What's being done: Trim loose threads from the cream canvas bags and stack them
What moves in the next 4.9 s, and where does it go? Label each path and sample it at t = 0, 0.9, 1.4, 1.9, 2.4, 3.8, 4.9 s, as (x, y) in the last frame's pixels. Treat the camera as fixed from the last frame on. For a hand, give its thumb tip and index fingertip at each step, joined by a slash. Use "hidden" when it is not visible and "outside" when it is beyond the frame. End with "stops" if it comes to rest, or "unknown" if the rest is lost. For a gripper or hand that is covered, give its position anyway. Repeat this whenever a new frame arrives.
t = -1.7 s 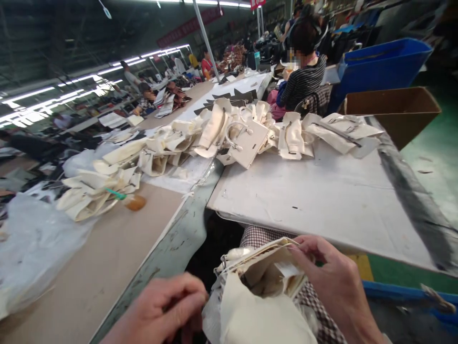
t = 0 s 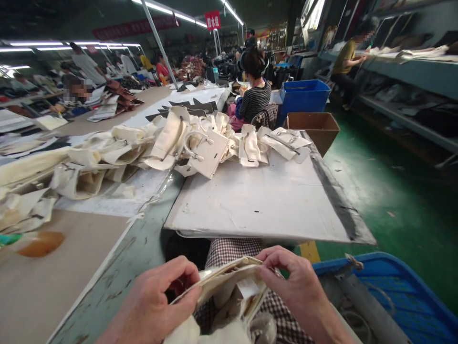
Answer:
cream canvas bag: (222, 308) (231, 309) (231, 304) (229, 303) (232, 300) (212, 325) outside
left hand: (199, 283)/(194, 298) (203, 295)/(197, 309) unknown
right hand: (262, 269)/(267, 281) (268, 265)/(270, 263) (269, 267)/(268, 273) (268, 271)/(266, 279) (267, 265)/(269, 271) (253, 271)/(242, 274) (245, 276)/(235, 271)

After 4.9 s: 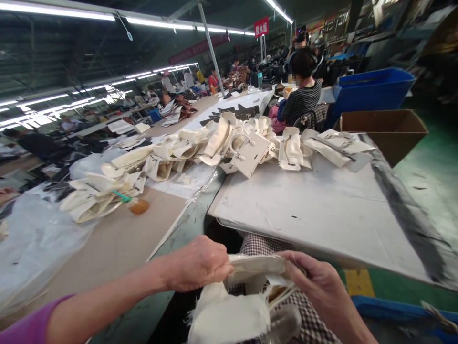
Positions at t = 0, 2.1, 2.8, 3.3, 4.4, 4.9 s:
cream canvas bag: (240, 302) (254, 277) (261, 285) (252, 276) (245, 274) (245, 288)
left hand: (229, 267)/(214, 275) (239, 243)/(248, 239) (251, 233)/(249, 239) (244, 230)/(242, 236) (238, 242)/(241, 246) (231, 256)/(234, 252)
right hand: (283, 264)/(272, 258) (283, 280)/(287, 282) (278, 267)/(272, 259) (272, 262)/(262, 255) (249, 245)/(244, 252) (254, 267)/(245, 268)

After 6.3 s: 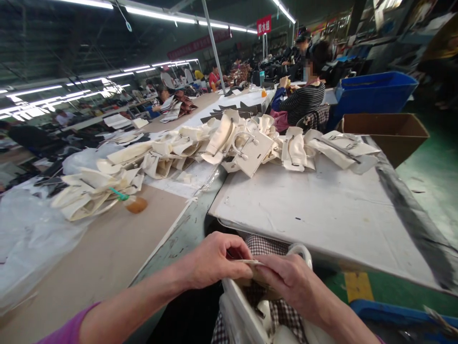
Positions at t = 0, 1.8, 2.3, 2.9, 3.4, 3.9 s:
cream canvas bag: (261, 306) hidden (289, 265) (254, 291) stops
left hand: (250, 273)/(254, 269) (219, 215)/(222, 209) (258, 296)/(267, 264) (241, 261)/(242, 265) (251, 262)/(253, 252) (243, 255)/(277, 251)

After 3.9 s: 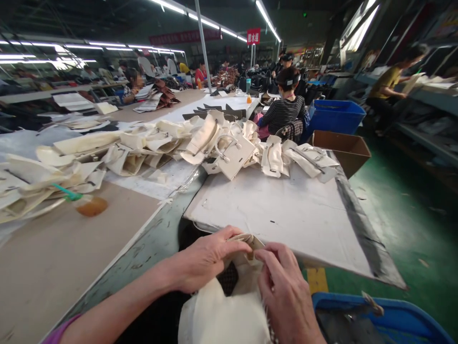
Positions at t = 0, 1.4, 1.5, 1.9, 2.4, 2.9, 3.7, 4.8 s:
cream canvas bag: (229, 301) (247, 289) (247, 289) (250, 286) (250, 291) (251, 312) (253, 286) (258, 272)
left hand: (219, 263)/(253, 257) (266, 250)/(271, 258) (269, 251)/(271, 257) (272, 248)/(272, 257) (267, 246)/(267, 257) (261, 246)/(264, 258) (270, 249)/(271, 259) (273, 240)/(271, 250)
right hand: (270, 269)/(255, 257) (270, 266)/(271, 248) (270, 267)/(270, 250) (271, 263)/(270, 252) (281, 257)/(264, 251) (282, 254)/(269, 256) (284, 260)/(268, 252) (281, 251)/(265, 247)

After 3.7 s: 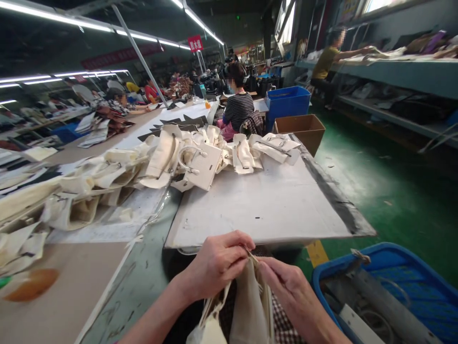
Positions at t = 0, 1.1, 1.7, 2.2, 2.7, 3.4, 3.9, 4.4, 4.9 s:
cream canvas bag: (235, 309) (237, 289) (241, 292) (245, 295) (241, 304) (248, 296) (231, 305) (223, 320) outside
left hand: (246, 258)/(250, 268) (247, 246)/(249, 258) (250, 248)/(249, 258) (247, 247)/(256, 243) (251, 246)/(258, 235) (230, 289)/(236, 261) (217, 295)/(223, 273) (209, 325)/(215, 285) (212, 329)/(212, 302)
right hand: (260, 265)/(246, 260) (255, 256)/(242, 256) (259, 256)/(247, 270) (263, 259)/(248, 259) (254, 253)/(254, 253) (256, 249)/(253, 256) (254, 254)/(254, 263) (247, 262)/(246, 262) (239, 275)/(221, 280)

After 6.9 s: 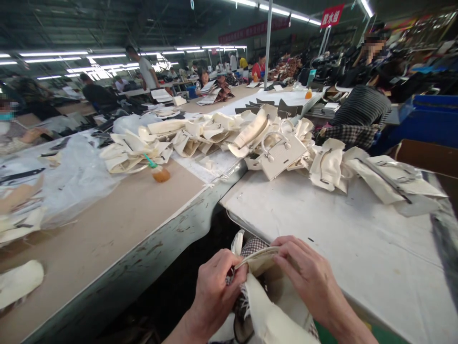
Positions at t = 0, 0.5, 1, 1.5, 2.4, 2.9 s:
left hand: (242, 265)/(243, 276) (257, 268)/(252, 263) (259, 264)/(259, 266) (257, 257)/(256, 264) (271, 272)/(257, 262) (267, 251)/(257, 260)

